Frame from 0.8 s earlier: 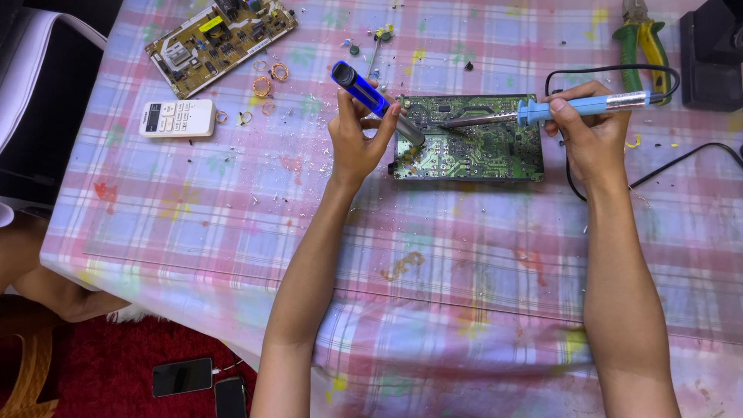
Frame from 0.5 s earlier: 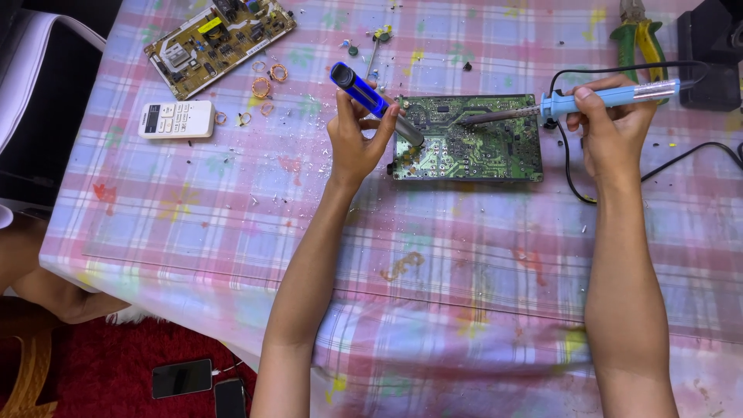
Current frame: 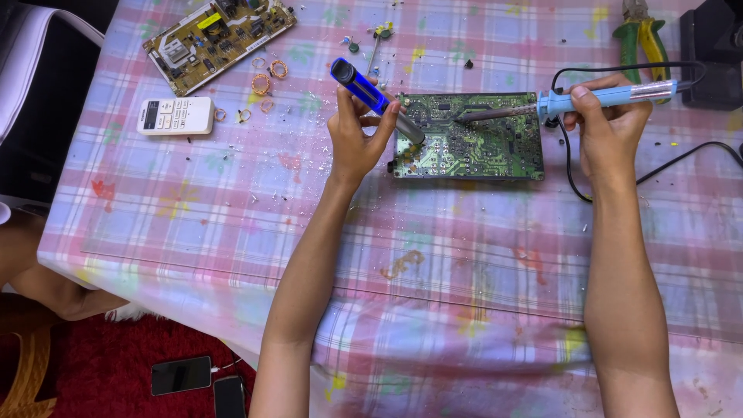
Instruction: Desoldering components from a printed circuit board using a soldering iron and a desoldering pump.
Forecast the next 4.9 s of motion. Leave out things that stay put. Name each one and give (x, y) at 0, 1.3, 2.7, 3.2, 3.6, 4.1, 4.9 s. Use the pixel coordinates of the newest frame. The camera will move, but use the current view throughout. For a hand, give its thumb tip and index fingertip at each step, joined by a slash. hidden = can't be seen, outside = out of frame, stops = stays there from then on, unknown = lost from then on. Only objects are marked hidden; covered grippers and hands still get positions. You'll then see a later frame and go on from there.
blue and silver desoldering pump: (377, 101) (378, 101) (302, 87) (374, 124) (359, 126) (358, 111) (398, 103)
left hand: (397, 105)/(374, 87) (397, 105)/(374, 84) (323, 85)/(311, 70) (404, 122)/(374, 137) (374, 119)/(349, 119) (356, 117)/(345, 129) (419, 112)/(392, 87)
right hand: (576, 86)/(586, 92) (583, 86)/(591, 94) (589, 85)/(602, 88) stops

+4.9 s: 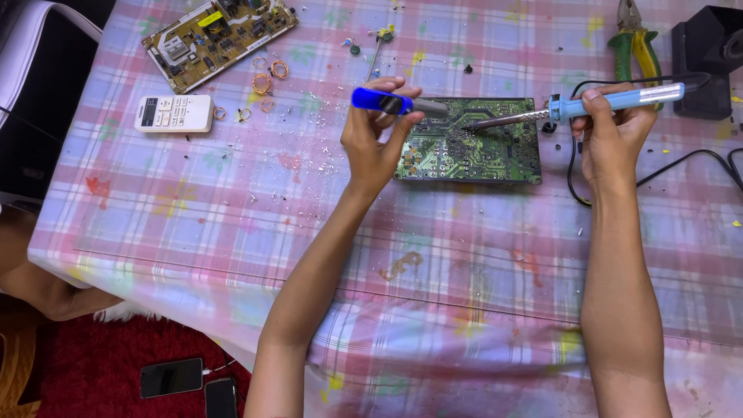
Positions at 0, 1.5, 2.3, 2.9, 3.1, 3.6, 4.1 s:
right hand: (586, 90)/(596, 98) (581, 93)/(590, 98) (580, 92)/(589, 99) (582, 92)/(590, 100) (581, 92)/(589, 102) (580, 91)/(588, 102) (580, 88)/(581, 98)

